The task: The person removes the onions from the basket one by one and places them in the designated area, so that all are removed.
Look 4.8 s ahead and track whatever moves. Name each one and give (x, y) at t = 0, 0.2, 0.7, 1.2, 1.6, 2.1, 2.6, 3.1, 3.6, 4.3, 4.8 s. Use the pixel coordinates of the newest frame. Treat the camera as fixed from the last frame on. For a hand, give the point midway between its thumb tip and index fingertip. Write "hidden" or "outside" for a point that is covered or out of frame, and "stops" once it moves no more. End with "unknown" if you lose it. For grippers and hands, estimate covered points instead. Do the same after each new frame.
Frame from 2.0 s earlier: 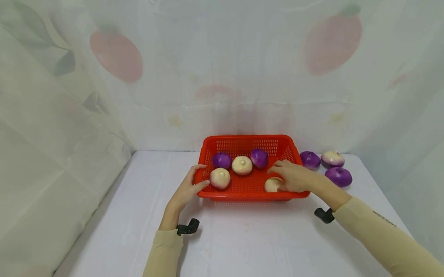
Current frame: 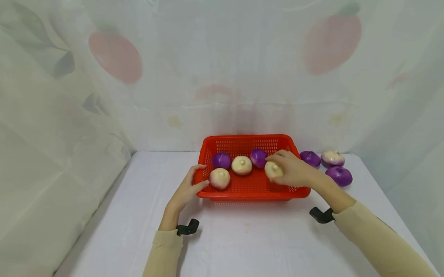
white onion: (275, 170) (279, 167) (291, 163) (304, 163) (315, 161) (316, 166) (313, 172) (313, 176) (314, 176) (319, 175) (319, 175)
right hand: (264, 171) (268, 169) (280, 164) (294, 161) (306, 159) (308, 164) (307, 170) (304, 174) (306, 172) (304, 169) (295, 173)

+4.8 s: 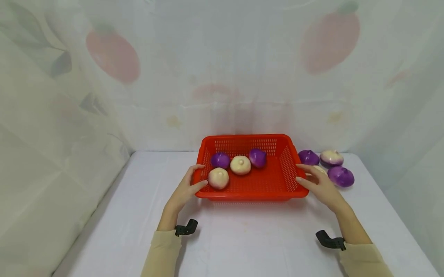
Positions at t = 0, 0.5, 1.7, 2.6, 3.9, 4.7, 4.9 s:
pink-tinged white onion: (219, 178) (219, 178) (219, 178) (219, 178) (220, 172) (199, 152) (195, 149)
left hand: (200, 174) (200, 174) (202, 171) (220, 177) (220, 175) (198, 154) (193, 150)

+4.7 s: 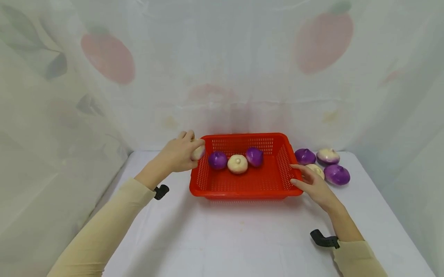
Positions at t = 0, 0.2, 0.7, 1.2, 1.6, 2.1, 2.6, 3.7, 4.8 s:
pink-tinged white onion: (195, 152) (191, 149) (186, 146) (186, 154) (186, 159) stops
left hand: (194, 154) (190, 150) (186, 148) (186, 154) (187, 159) (188, 161) (181, 156) (201, 143) (221, 154)

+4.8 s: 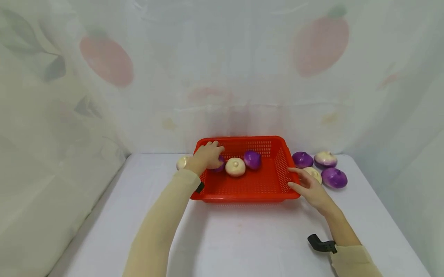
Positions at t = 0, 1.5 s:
purple onion: (216, 164) (208, 145)
left hand: (218, 157) (209, 147)

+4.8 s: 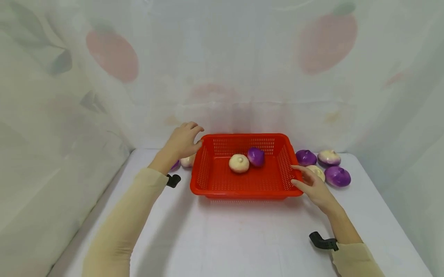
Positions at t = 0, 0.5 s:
left hand: (197, 136) (220, 138)

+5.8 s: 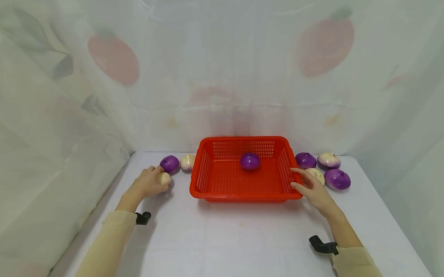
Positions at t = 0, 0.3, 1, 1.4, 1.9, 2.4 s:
left hand: (160, 179) (160, 180) (163, 167) (173, 153) (194, 143) (214, 140)

